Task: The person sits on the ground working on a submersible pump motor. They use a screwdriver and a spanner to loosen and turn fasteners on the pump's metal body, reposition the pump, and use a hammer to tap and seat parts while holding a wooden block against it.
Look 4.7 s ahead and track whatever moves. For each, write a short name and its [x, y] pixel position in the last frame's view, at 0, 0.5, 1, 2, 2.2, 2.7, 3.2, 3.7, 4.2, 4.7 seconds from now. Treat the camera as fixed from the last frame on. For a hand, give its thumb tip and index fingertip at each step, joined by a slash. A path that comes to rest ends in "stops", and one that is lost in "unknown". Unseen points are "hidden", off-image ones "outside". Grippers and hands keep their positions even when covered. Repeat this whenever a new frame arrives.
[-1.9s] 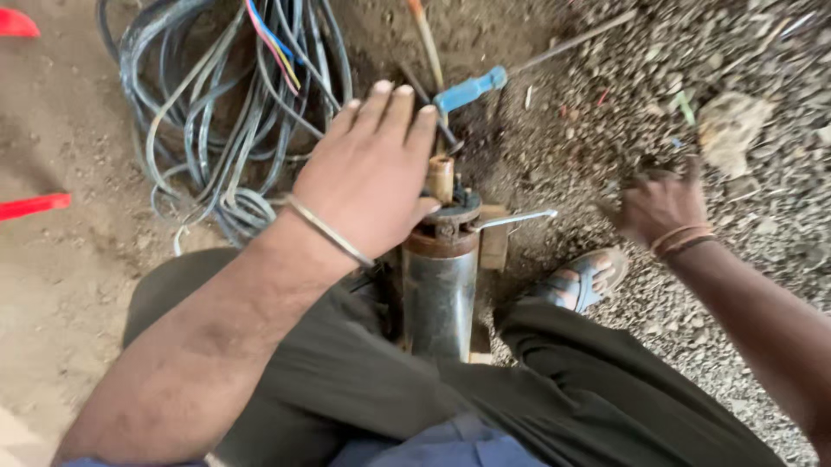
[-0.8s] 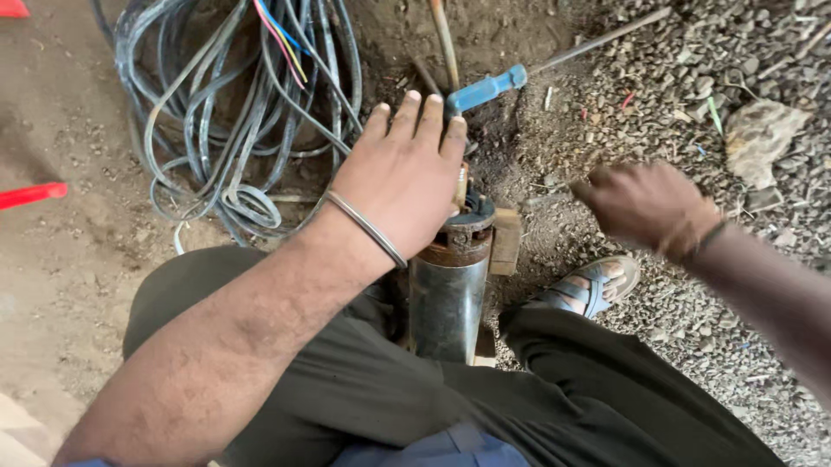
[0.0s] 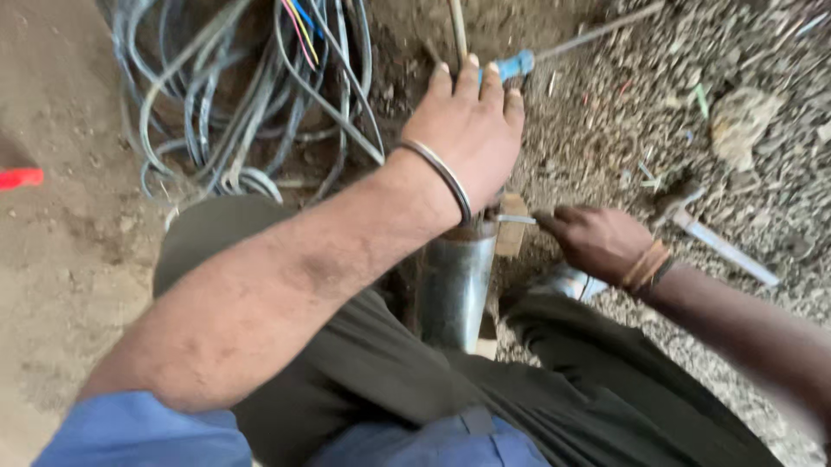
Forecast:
steel spanner: [523, 221] [527, 219] [518, 208] [524, 208] [531, 197] [549, 202] [544, 205] [539, 208] [534, 211] [534, 198]
cylindrical steel pump motor: [457, 266] [461, 272] [463, 270] [465, 265] [467, 265] [461, 272] [461, 280] [462, 283] [466, 277] [456, 283]
left hand: [497, 138]/[508, 83] [476, 161]/[489, 111] [499, 184]/[493, 100] [497, 153]/[505, 105] [492, 155]/[503, 106] [508, 182]/[506, 110] [515, 167]/[521, 117] [514, 174]/[521, 129] [507, 179]/[518, 131] [512, 163]/[517, 112]
right hand: [559, 230]/[536, 207] [560, 226]/[531, 199] [536, 208]/[504, 190] [528, 210]/[524, 194] [515, 194]/[510, 179] [580, 207]/[551, 188] [521, 263]/[533, 236] [532, 230]/[535, 205] [540, 196]/[518, 184] [553, 187]/[530, 183]

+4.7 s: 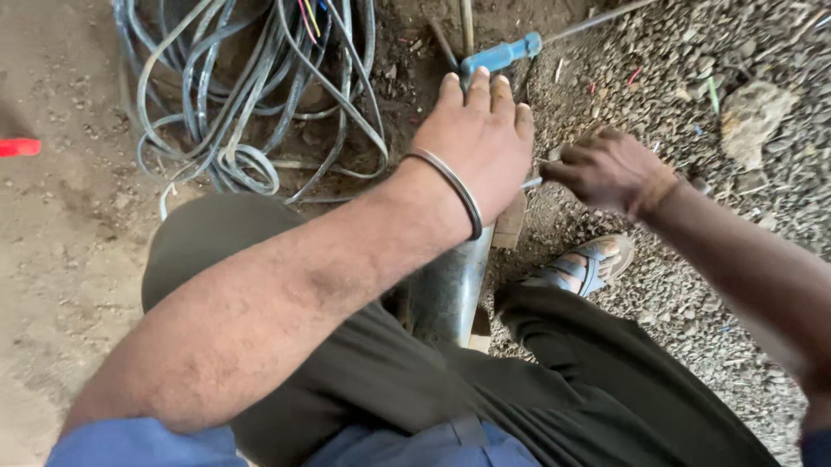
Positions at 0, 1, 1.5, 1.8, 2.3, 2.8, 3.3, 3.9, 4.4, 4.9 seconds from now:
steel spanner: [534, 183] hidden hidden hidden hidden [521, 198] [532, 200] [559, 233] [591, 244] [514, 189]
cylindrical steel pump motor: [449, 267] [442, 299] [441, 303] [444, 297] [437, 310] [441, 274] [443, 270] [434, 275] [449, 273] [452, 273]
left hand: [513, 144]/[520, 92] [560, 147]/[557, 89] [561, 156]/[557, 92] [560, 150]/[553, 90] [520, 198]/[545, 134] [451, 169]/[436, 137] [445, 174]/[449, 139] [469, 180]/[467, 136] [465, 206]/[468, 175] [487, 221]/[472, 176]
right hand: [556, 178]/[532, 172] [521, 220]/[504, 200] [541, 249]/[543, 236] [488, 217]/[480, 202] [565, 210]/[539, 191] [548, 205]/[541, 194] [570, 204]/[558, 186] [508, 232]/[527, 232] [525, 225]/[541, 223] [538, 178]/[511, 166]

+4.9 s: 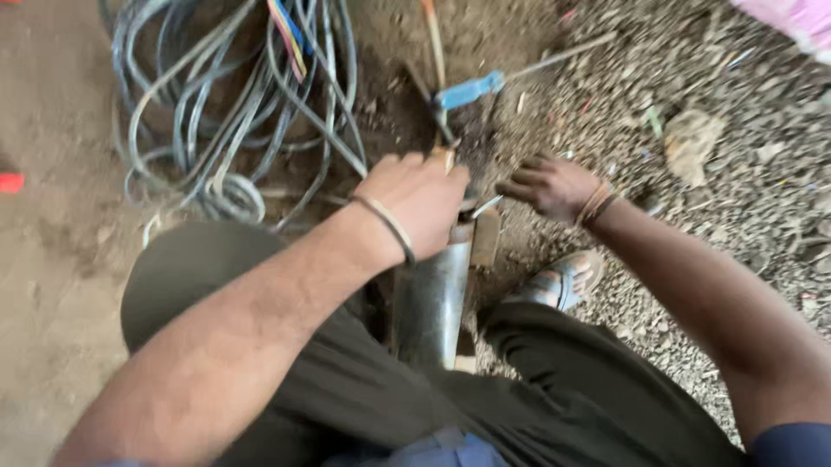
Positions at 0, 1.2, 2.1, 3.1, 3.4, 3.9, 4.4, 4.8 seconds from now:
steel spanner: [490, 205] [535, 237] [484, 222] [482, 228] [490, 217] [525, 207] [483, 229] [491, 222]
left hand: [463, 229]/[448, 189] [461, 200]/[454, 172] [454, 222]/[449, 173] [439, 197]/[444, 170] [450, 205]/[450, 171] [446, 201]/[446, 169] [447, 209]/[451, 171] [451, 214]/[451, 178]
right hand: [511, 194]/[486, 184] [480, 243]/[497, 239] [514, 241]/[494, 212] [508, 244]/[491, 216] [509, 215]/[494, 201] [547, 216]/[540, 204] [498, 246]/[509, 225] [516, 225]/[505, 206]

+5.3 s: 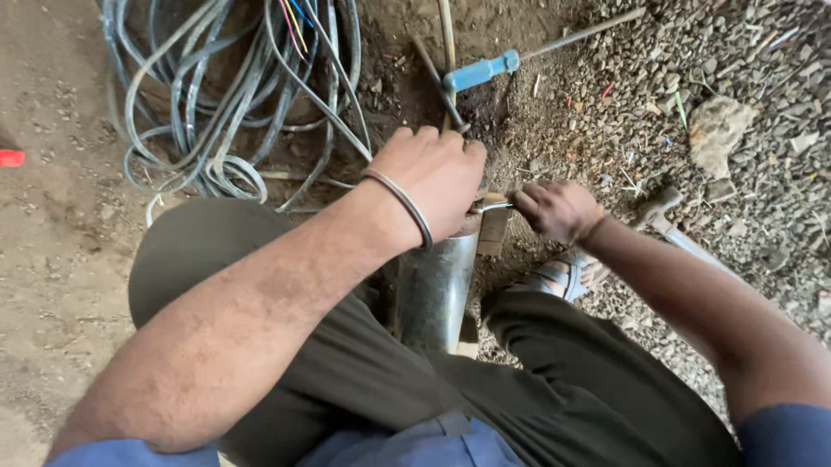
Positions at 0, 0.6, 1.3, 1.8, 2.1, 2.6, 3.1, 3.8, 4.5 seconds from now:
steel spanner: [499, 206] [528, 201] [492, 218] [588, 206] [586, 239] [518, 235] [513, 229] [539, 239] [568, 250]
left hand: [467, 219]/[458, 165] [465, 195]/[470, 159] [462, 203]/[467, 161] [464, 213]/[466, 167] [445, 187]/[453, 161] [441, 188]/[452, 162] [447, 193]/[457, 161] [467, 192]/[473, 165] [469, 205]/[478, 162]
right hand: [514, 195]/[509, 187] [544, 201]/[529, 187] [515, 230]/[523, 204] [501, 226]/[511, 224] [604, 263]/[584, 244] [527, 278]/[521, 267] [530, 249]/[521, 231] [505, 193]/[507, 198] [485, 234]/[490, 228]

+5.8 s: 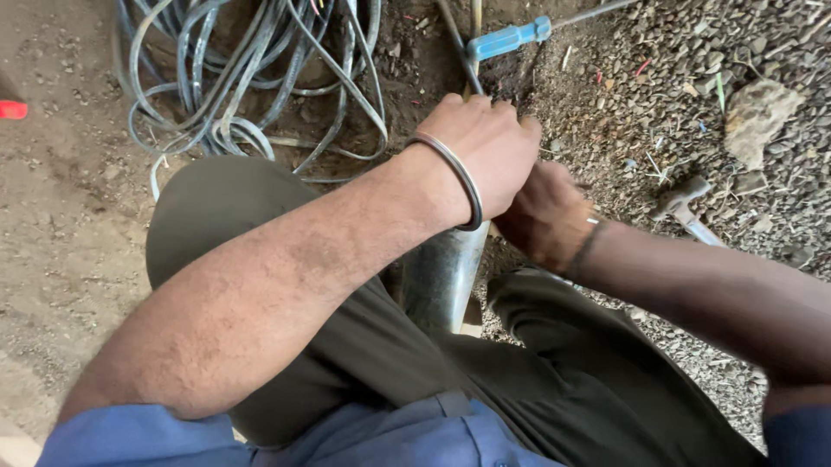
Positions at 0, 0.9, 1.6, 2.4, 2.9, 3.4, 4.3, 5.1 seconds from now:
steel spanner: [592, 219] [516, 179] [512, 180] hidden hidden hidden [520, 186] [526, 185]
left hand: [505, 172]/[509, 138] [488, 174]/[493, 134] [484, 188]/[487, 136] [484, 169]/[495, 135] [486, 175]/[493, 137] [490, 182]/[491, 128] [484, 167]/[493, 119] [491, 161]/[496, 129]
right hand: [505, 208]/[516, 205] [529, 184]/[522, 171] [531, 193]/[522, 177] [505, 207]/[513, 212] [520, 194]/[527, 198] [508, 213]/[519, 211] [524, 187]/[510, 167] [531, 193]/[537, 183]

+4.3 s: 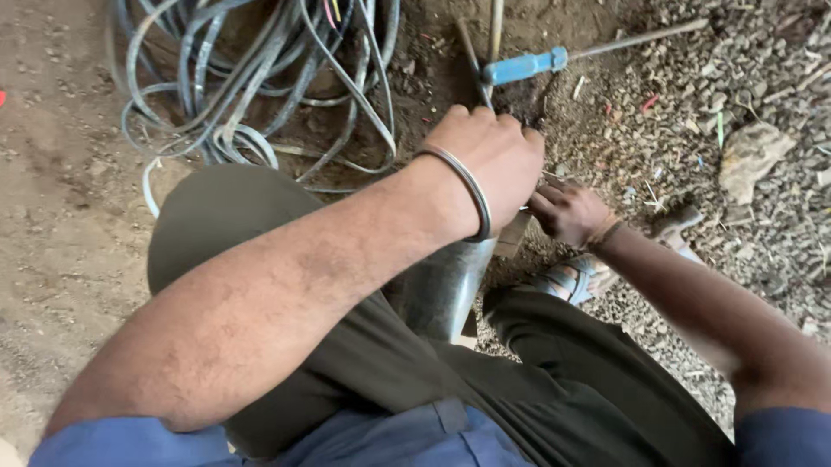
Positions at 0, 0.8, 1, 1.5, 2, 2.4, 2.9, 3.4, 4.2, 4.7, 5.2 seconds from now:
steel spanner: [525, 208] [530, 206] [531, 206] [533, 214] [530, 220] [528, 201] [524, 204] [534, 198] [549, 248] [606, 271] [536, 221]
left hand: [500, 197]/[511, 149] [508, 192]/[513, 160] [509, 194]/[519, 158] [510, 189]/[516, 155] [522, 188]/[523, 156] [516, 186]/[522, 163] [511, 198]/[521, 156] [521, 195]/[528, 158] [508, 191]/[522, 157] [502, 193]/[511, 152] [499, 191]/[507, 150]
right hand: [529, 209]/[517, 188] [535, 213]/[541, 204] [538, 197]/[548, 191] [560, 238]/[559, 226] [547, 237]/[546, 224] [541, 197]/[525, 161] [535, 196]/[533, 179] [541, 190]/[536, 182] [551, 265]/[555, 260] [635, 390]/[610, 304] [578, 246]/[560, 230]

